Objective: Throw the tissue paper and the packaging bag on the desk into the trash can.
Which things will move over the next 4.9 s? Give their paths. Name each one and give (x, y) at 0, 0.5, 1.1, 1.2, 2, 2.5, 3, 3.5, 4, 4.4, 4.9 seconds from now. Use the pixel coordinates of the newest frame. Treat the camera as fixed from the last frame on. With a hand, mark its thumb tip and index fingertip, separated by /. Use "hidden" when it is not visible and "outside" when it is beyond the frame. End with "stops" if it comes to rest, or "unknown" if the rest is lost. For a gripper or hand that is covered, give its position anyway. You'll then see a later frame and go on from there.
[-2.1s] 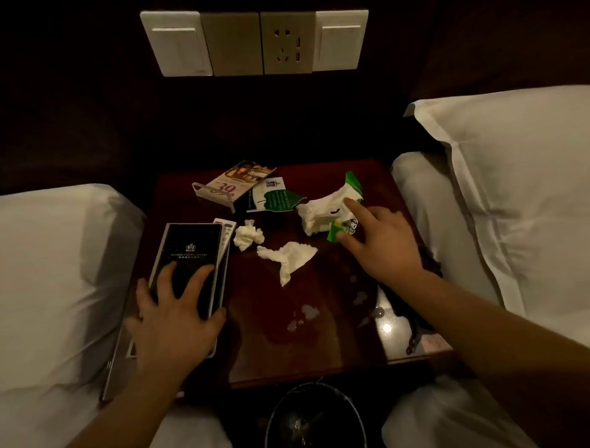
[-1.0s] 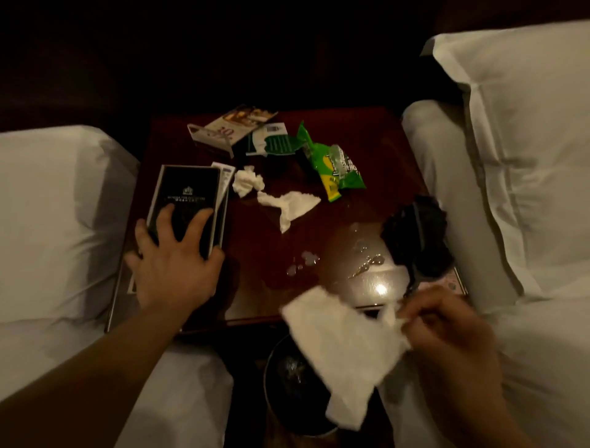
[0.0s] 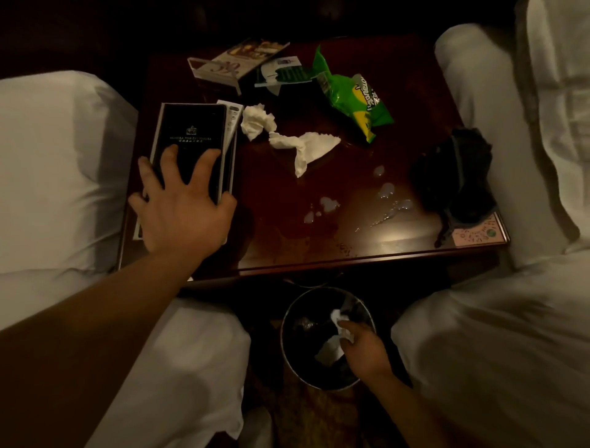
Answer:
large white tissue: (336, 340) (304, 318) (304, 318) (304, 318) hidden hidden hidden hidden hidden hidden hidden
twisted white tissue: (305, 148) (305, 148) (288, 195) (292, 242) (312, 336) hidden hidden hidden hidden hidden hidden
small crumpled tissue ball: (257, 122) (257, 122) (257, 122) (257, 122) (257, 122) (255, 120) (263, 128) (312, 282) (314, 329) hidden hidden
right hand: (344, 338)/(338, 323) (294, 149)/(301, 111) (303, 195)/(294, 190) (304, 249)/(291, 242) (321, 342)/(323, 329) (250, 107)/(258, 96) (257, 124)/(258, 116) (310, 291)/(305, 282) (327, 345)/(322, 325) (342, 131)/(340, 108) (345, 103)/(358, 90)

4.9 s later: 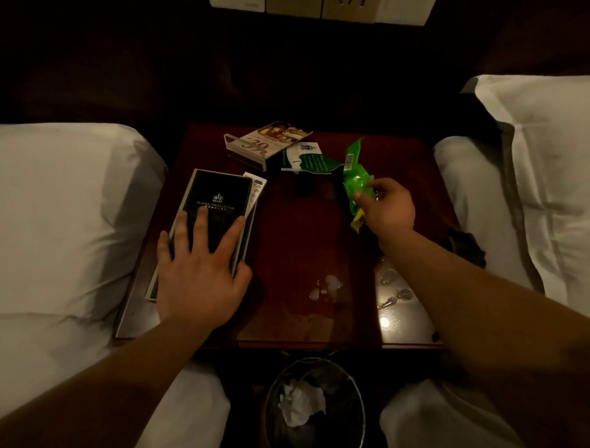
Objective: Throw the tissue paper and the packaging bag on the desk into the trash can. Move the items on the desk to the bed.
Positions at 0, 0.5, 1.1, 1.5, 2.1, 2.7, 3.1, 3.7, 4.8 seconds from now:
green snack packaging bag: (358, 185) (383, 237) (307, 422) (320, 409) (294, 382) (294, 382) (294, 382) (294, 382) hidden
black folder with remote control: (206, 234) (206, 234) (206, 234) (206, 234) (204, 234) (208, 238) (217, 245) (175, 264) hidden
white card with green leaf: (307, 159) (307, 159) (307, 159) (307, 159) (307, 159) (307, 160) (329, 187) (266, 200) outside
left hand: (241, 260)/(234, 217) (241, 260)/(234, 216) (241, 260)/(235, 216) (244, 263)/(235, 217) (241, 264)/(202, 205) (240, 254)/(163, 197) (246, 255)/(180, 232) (184, 263)/(161, 263) unknown
right hand: (356, 191)/(368, 181) (396, 250)/(397, 250) (324, 426)/(326, 423) (323, 412)/(320, 397) (324, 187)/(335, 184) (323, 162)/(327, 167) (344, 198)/(346, 197) (290, 211)/(286, 205) outside

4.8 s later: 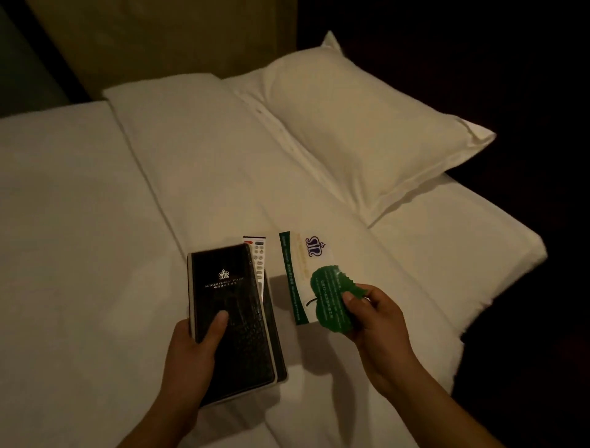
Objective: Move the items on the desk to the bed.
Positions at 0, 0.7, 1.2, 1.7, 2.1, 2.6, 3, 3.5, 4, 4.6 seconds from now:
black folder with remote control: (233, 320) (101, 342) stops
white card with green leaf: (318, 282) (191, 286) (191, 294) (181, 289) stops
acrylic advertising stand marked 39: outside outside outside outside outside outside outside outside outside (407, 311)
left hand: (222, 313)/(217, 314) (78, 330)/(79, 344) (117, 327)/(84, 305) (242, 301)/(224, 257) (407, 327)/(395, 271) outside outside outside/(575, 384) (584, 393)/(584, 387) (371, 327)/(381, 325)
right hand: (346, 297)/(341, 292) (199, 283)/(195, 280) (203, 286)/(209, 264) (287, 288)/(290, 264) (450, 326)/(460, 303) outside outside outside outside (440, 342)/(434, 337)

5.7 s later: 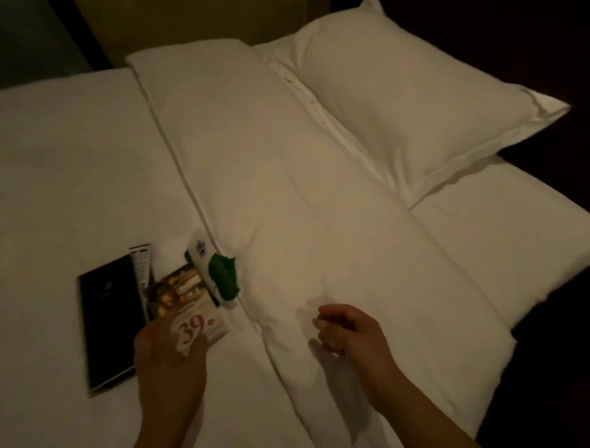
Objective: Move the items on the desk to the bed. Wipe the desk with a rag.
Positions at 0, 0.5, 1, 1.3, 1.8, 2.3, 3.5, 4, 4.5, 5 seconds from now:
acrylic advertising stand marked 39: (185, 309) (269, 340) hidden hidden hidden hidden hidden hidden hidden hidden
left hand: (200, 340)/(180, 318) (515, 371)/(497, 313) outside outside outside outside outside outside stops
right hand: (320, 327)/(318, 314) (572, 401)/(586, 382) outside outside outside outside outside outside outside outside

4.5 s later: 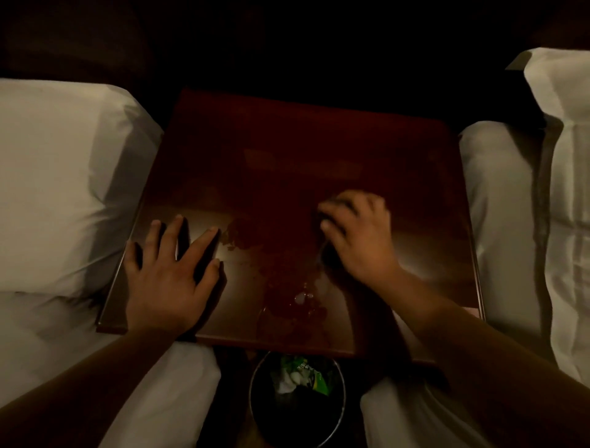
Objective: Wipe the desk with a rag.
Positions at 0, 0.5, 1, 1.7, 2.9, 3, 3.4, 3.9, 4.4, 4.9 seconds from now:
dark rag: (339, 226) (345, 262) (388, 251) (359, 258) (256, 265) (239, 301) (191, 259) (218, 311) (390, 316) (26, 333)
left hand: (213, 260)/(209, 228) (214, 262)/(209, 228) (213, 261)/(208, 228) (214, 260)/(208, 228) (204, 256)/(202, 229) (198, 256)/(201, 229) (188, 252)/(176, 223) (195, 257)/(192, 243) (149, 281)/(157, 264) (42, 382)/(41, 355)
right hand: (326, 222)/(324, 205) (322, 281)/(323, 239) (392, 226)/(397, 219) (355, 269)/(351, 242) (255, 285)/(250, 250) (247, 329)/(229, 294) (202, 283)/(187, 258) (233, 325)/(224, 290) (387, 324)/(395, 292) (80, 317)/(92, 292)

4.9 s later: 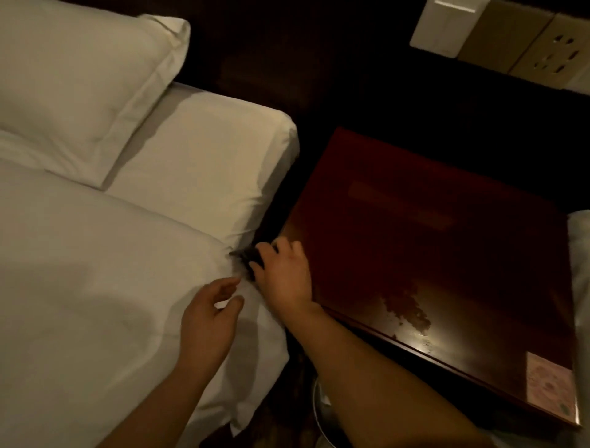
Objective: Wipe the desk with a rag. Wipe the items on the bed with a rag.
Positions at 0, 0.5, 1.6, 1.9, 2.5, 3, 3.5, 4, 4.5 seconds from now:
dark rag: (258, 259) (192, 291) outside outside outside outside outside outside outside
left hand: (237, 297)/(242, 279) (101, 365)/(95, 344) outside outside outside outside outside outside outside
right hand: (255, 265)/(263, 251) (189, 252)/(166, 261) outside outside outside outside outside outside outside

